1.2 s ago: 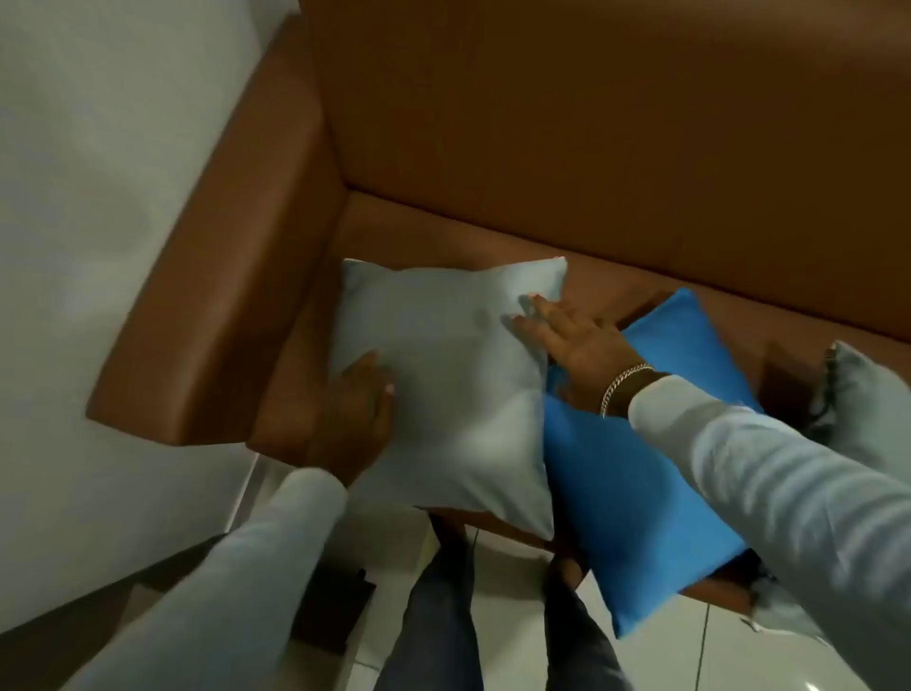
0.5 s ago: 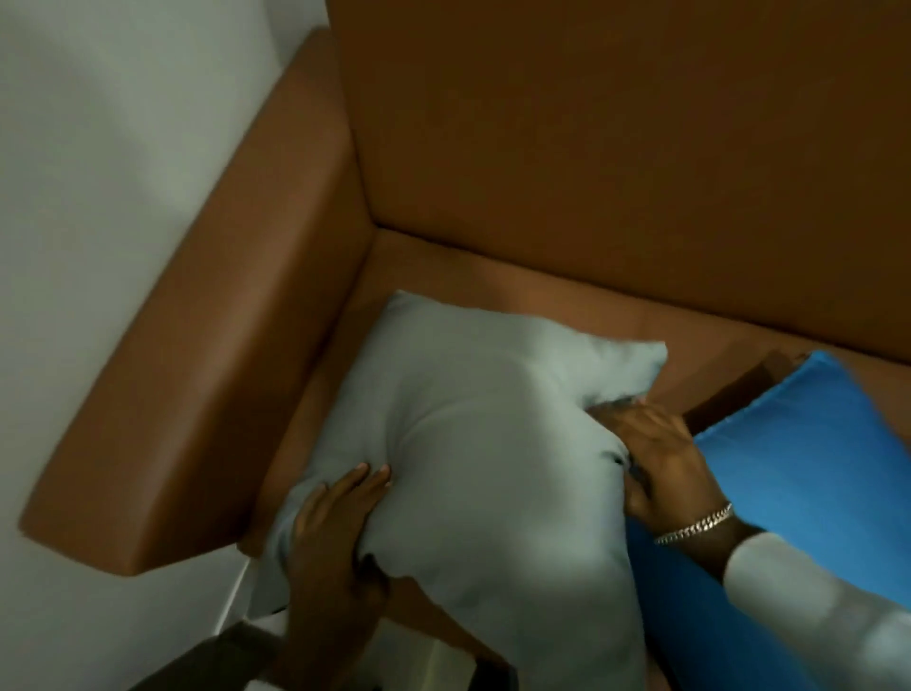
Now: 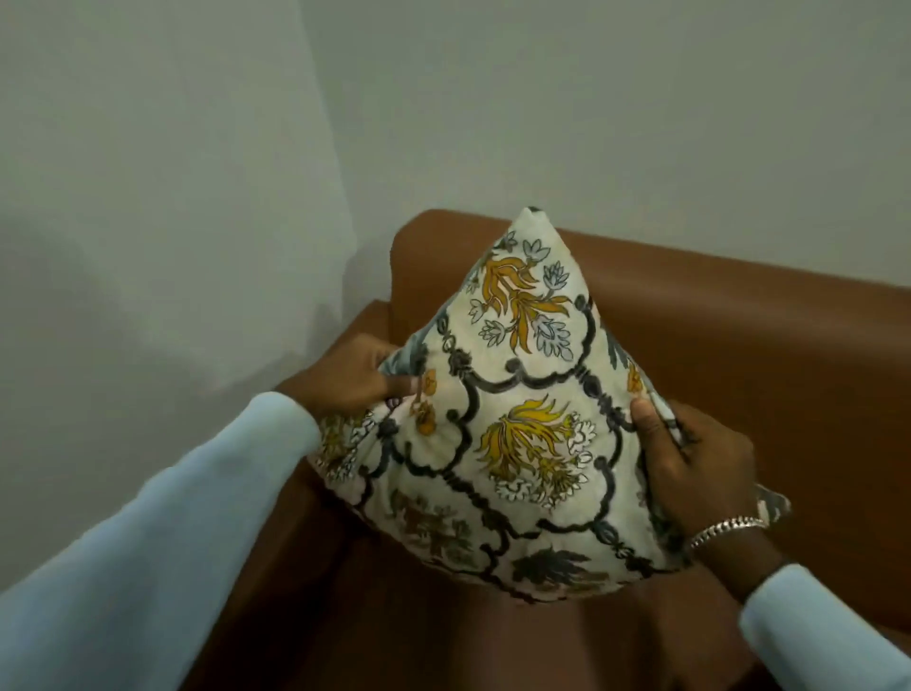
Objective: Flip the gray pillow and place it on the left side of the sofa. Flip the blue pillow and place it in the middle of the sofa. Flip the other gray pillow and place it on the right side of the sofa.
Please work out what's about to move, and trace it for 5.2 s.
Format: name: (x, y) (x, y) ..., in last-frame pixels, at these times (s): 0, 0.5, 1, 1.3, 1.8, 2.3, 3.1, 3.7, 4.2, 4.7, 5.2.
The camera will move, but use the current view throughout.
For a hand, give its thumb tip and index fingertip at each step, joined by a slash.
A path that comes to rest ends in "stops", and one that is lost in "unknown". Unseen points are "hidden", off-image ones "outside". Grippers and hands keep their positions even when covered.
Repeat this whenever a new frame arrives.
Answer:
gray pillow with cream floral side: (520, 435) (522, 442) (479, 422) stops
left hand: (425, 386)/(388, 399) (473, 496)/(452, 434) outside outside outside outside/(853, 549) outside outside outside outside outside
right hand: (643, 400)/(639, 433) (660, 512)/(677, 465) outside outside outside outside outside outside outside outside outside

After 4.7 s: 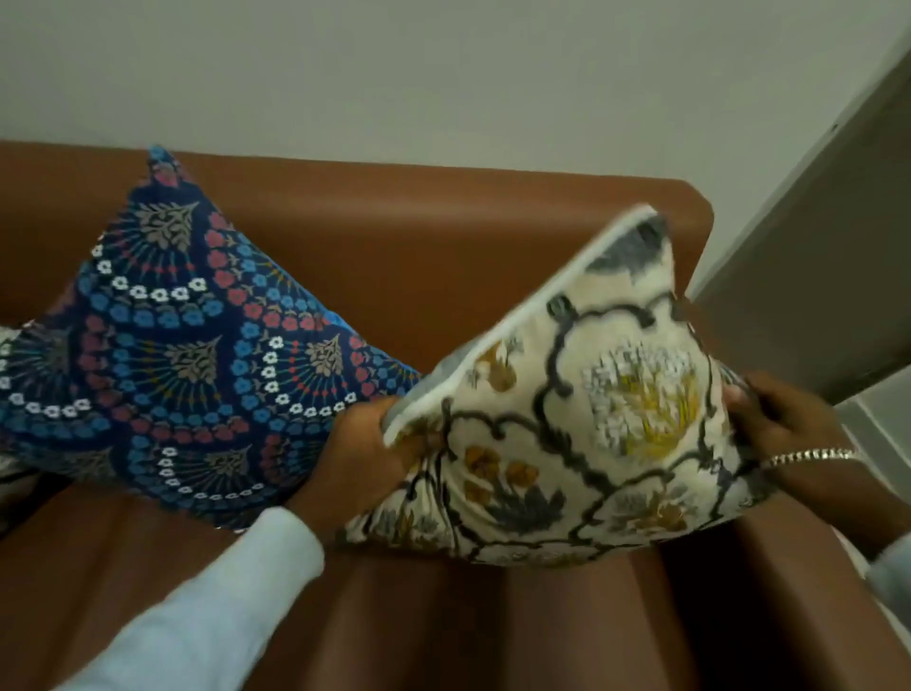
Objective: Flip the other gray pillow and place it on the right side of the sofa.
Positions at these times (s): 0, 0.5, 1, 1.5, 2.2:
blue pillow with fan-patterned side: (185, 363) (185, 363) (199, 361) (198, 384) (232, 386)
gray pillow with cream floral side: (584, 420) (581, 396) (521, 402) stops
left hand: (439, 433)/(425, 442) (444, 354)/(455, 347) (64, 396)/outside (51, 388)/outside (219, 431)/(213, 365)
right hand: (722, 390)/(721, 410) (695, 349)/(691, 349) (366, 410)/(378, 369) (327, 466)/(348, 430) (246, 412)/(252, 348)

